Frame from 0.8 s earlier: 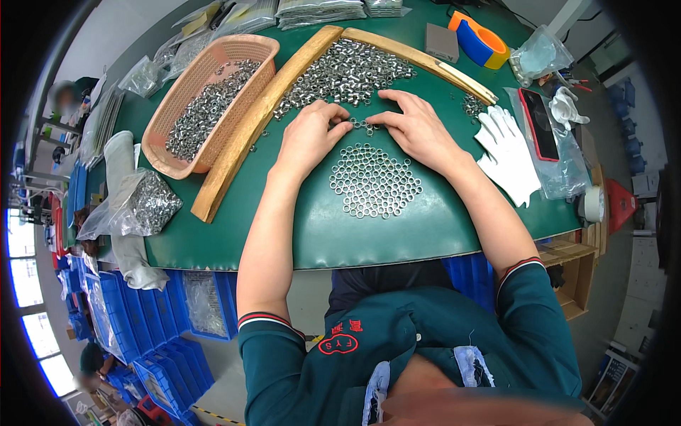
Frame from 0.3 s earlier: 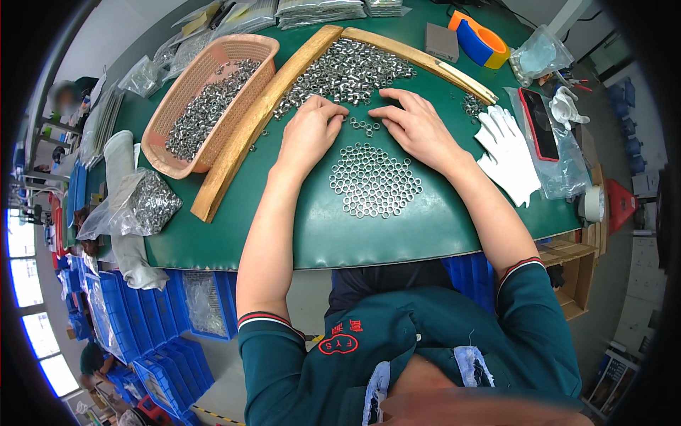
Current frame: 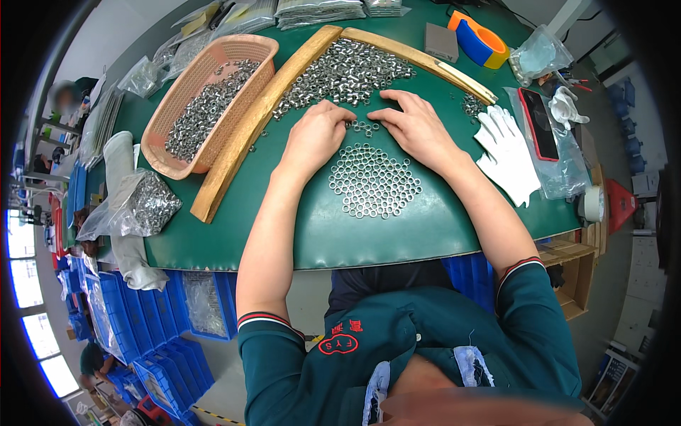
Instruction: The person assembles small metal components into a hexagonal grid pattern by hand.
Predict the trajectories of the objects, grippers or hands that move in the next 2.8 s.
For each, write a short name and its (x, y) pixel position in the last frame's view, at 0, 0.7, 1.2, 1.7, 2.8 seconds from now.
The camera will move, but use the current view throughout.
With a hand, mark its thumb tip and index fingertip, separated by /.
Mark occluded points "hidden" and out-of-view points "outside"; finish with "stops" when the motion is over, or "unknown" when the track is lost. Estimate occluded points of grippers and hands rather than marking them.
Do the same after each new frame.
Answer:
small bunch of metal rings: (363, 127) (362, 143) stops
left hand: (340, 123)/(348, 116) (345, 141)/(350, 139) (353, 117)/(344, 102) (360, 131)/(354, 119) (344, 120)/(354, 113)
right hand: (387, 124)/(374, 116) (377, 136)/(374, 127) (383, 117)/(384, 91) (383, 126)/(378, 108) (392, 125)/(381, 112)

